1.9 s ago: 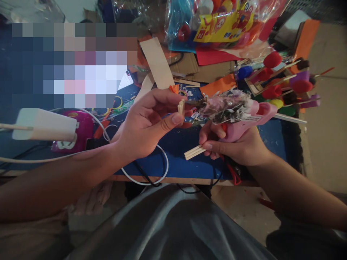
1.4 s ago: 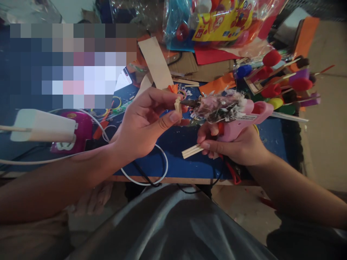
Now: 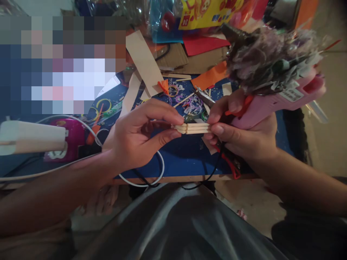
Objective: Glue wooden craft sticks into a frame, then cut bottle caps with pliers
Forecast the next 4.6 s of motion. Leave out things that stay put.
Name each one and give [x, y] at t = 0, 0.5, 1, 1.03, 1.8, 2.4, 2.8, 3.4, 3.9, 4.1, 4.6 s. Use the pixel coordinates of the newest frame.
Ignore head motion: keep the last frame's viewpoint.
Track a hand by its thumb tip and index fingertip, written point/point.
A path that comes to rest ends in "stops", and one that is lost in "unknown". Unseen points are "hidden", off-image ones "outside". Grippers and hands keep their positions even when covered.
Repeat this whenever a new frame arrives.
left hand: [182, 136]/[183, 125] [183, 137]/[185, 125] [183, 137]/[185, 128] [184, 137]/[185, 129] [187, 140]/[185, 130] [182, 134]/[185, 127] [184, 135]/[184, 126] [188, 130]/[184, 123] [186, 127]/[191, 123] [187, 128]/[190, 123] [186, 130]/[189, 124]
right hand: [209, 132]/[231, 114] [207, 131]/[231, 114] [206, 129]/[233, 115] [206, 129]/[233, 115] [206, 134]/[231, 114] [206, 132]/[228, 114] [207, 132]/[229, 117] [211, 135]/[228, 118] [211, 128]/[229, 117] [207, 130]/[231, 118] [205, 125]/[233, 115]

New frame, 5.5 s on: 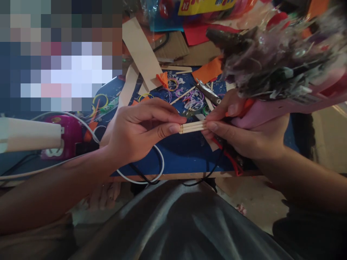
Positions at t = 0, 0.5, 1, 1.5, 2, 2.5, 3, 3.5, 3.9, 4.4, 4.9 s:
pink hot glue gun: [289, 85] [287, 87] [288, 86] [274, 83] [263, 88] [255, 88] [257, 88] [256, 84] [252, 86] stops
three-stick wooden panel: [181, 129] [181, 129] [181, 130] [181, 128] [184, 131] [187, 134] [187, 133] [184, 127] [181, 128] [180, 124] [176, 122]
left hand: [184, 131]/[185, 125] [184, 131]/[187, 125] [184, 134]/[187, 126] [184, 130]/[187, 122] [187, 133]/[190, 127] [189, 136]/[194, 130] [191, 134]/[195, 132] [188, 145]/[196, 122] [187, 139]/[194, 124] [185, 137]/[190, 117] [181, 130]/[189, 115]
right hand: [201, 126]/[229, 118] [201, 133]/[225, 119] [200, 134]/[228, 119] [201, 130]/[218, 116] [198, 138]/[213, 122] [197, 141]/[212, 119] [197, 138]/[212, 121] [198, 136]/[214, 114] [199, 137]/[211, 115] [201, 135]/[210, 117] [199, 131]/[209, 115]

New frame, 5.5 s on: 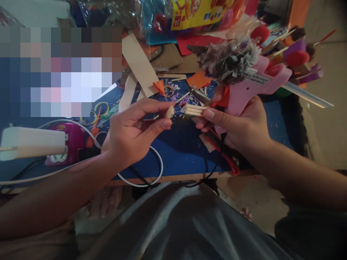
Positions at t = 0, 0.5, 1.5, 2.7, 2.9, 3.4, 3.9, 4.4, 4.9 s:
pink hot glue gun: [245, 75] [245, 80] [250, 74] [262, 67] [258, 69] [237, 89] [224, 101] [227, 98] [232, 88]
three-stick wooden panel: [170, 113] [177, 118] [170, 114] [175, 123] [175, 123] [162, 129] stops
wooden craft stick strip: [196, 110] [193, 116] [195, 111] [205, 99] [203, 101] [187, 124] [181, 124] [178, 129] [159, 126]
single thin wooden stick: hidden hidden hidden hidden hidden hidden hidden [184, 115] [192, 105]
left hand: [173, 126]/[173, 105] [178, 134]/[178, 114] [176, 125]/[168, 114] [172, 125]/[170, 119] [170, 127]/[172, 124] [188, 141]/[180, 129] [181, 132]/[174, 133] [178, 128]/[171, 131] [158, 112]/[161, 124]
right hand: [197, 115]/[212, 102] [196, 122]/[206, 110] [200, 112]/[216, 103] [206, 102]/[225, 94] [205, 104]/[223, 95] [189, 131]/[200, 120] [180, 141]/[193, 129] [184, 127]/[194, 128] [193, 112]/[199, 113]

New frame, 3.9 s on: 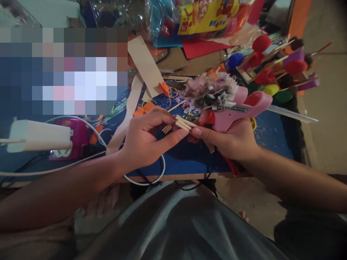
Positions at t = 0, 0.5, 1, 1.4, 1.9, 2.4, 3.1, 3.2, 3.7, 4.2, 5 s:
pink hot glue gun: [229, 103] [232, 101] [236, 91] [234, 91] [237, 93] [235, 95] [253, 93] [254, 93] [256, 84] [236, 82] [245, 78]
wooden craft stick strip: [186, 124] [183, 128] [165, 124] [160, 115] [182, 113] [190, 122] [192, 127] [192, 126] [188, 119] [170, 107] [179, 112]
single thin wooden stick: hidden [189, 115] [197, 106] [197, 106] [199, 105] [199, 113] [182, 113] stops
left hand: [186, 132]/[179, 132] [183, 127]/[176, 130] [166, 112]/[167, 123] [166, 109]/[163, 115] [179, 119]/[173, 108] [191, 131]/[175, 117] [189, 134]/[178, 127] [190, 135]/[178, 127] [185, 125]/[177, 120] [169, 108]/[162, 99] [182, 124]/[172, 108]
right hand: [186, 139]/[197, 129] [191, 126]/[198, 128] [199, 113]/[204, 114] [200, 111]/[201, 115] [197, 116]/[202, 116] [202, 115]/[204, 120] [199, 125]/[217, 111] [199, 123]/[218, 111] [209, 106]/[218, 106] [201, 127]/[206, 101] [197, 127]/[212, 97]

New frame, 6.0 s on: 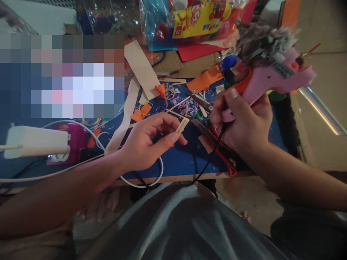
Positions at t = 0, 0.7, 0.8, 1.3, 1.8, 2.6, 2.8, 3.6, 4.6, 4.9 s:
pink hot glue gun: [271, 66] [246, 89] [248, 92] [238, 98] [233, 94] [227, 93] [228, 95] [233, 87] stops
wooden craft stick strip: [182, 127] [182, 128] [185, 132] [178, 138] [177, 137] [177, 138] [176, 137] [176, 135] [172, 137] [179, 147]
left hand: [183, 135]/[179, 135] [182, 135]/[176, 133] [183, 138]/[178, 137] [185, 141]/[184, 140] [184, 140]/[183, 143] [185, 140]/[183, 144] [183, 139]/[182, 141] [180, 137]/[179, 140] [178, 139]/[178, 140] [180, 145]/[182, 147]
right hand: [221, 91]/[239, 81] [196, 132]/[205, 112] [192, 139]/[207, 110] [187, 143]/[203, 112] [189, 141]/[203, 109] [189, 134]/[198, 112] [187, 141]/[197, 110] [186, 128]/[203, 103] [192, 115]/[204, 103] [197, 108]/[205, 104]

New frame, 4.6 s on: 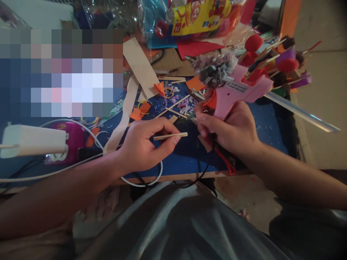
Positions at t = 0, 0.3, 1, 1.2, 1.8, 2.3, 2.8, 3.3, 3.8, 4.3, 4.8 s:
pink hot glue gun: [230, 82] [231, 83] [231, 84] [232, 83] [233, 83] [243, 77] [229, 92] [235, 91] [240, 80] [242, 77] [221, 97]
wooden craft stick strip: [172, 136] [178, 146] [175, 142] stops
single thin wooden stick: [177, 113] [177, 113] [177, 113] [181, 111] [188, 120] [188, 116] [187, 125] [189, 140] [194, 142] [186, 141] [182, 127]
left hand: [177, 137]/[177, 139] [180, 144]/[181, 146] [175, 131]/[174, 117] [175, 131]/[176, 118] [176, 129]/[181, 129] [174, 132]/[181, 130] [173, 135]/[189, 135] [174, 141]/[187, 150] [177, 143]/[192, 146] [182, 137]/[184, 133] [175, 123]/[174, 122]
right hand: [192, 114]/[204, 101] [197, 106]/[205, 102] [195, 108]/[205, 101] [197, 107]/[207, 100] [185, 124]/[206, 104] [193, 112]/[211, 97] [183, 130]/[202, 106] [185, 135]/[203, 106] [194, 108]/[206, 102] [206, 98]/[214, 95] [184, 139]/[195, 108]

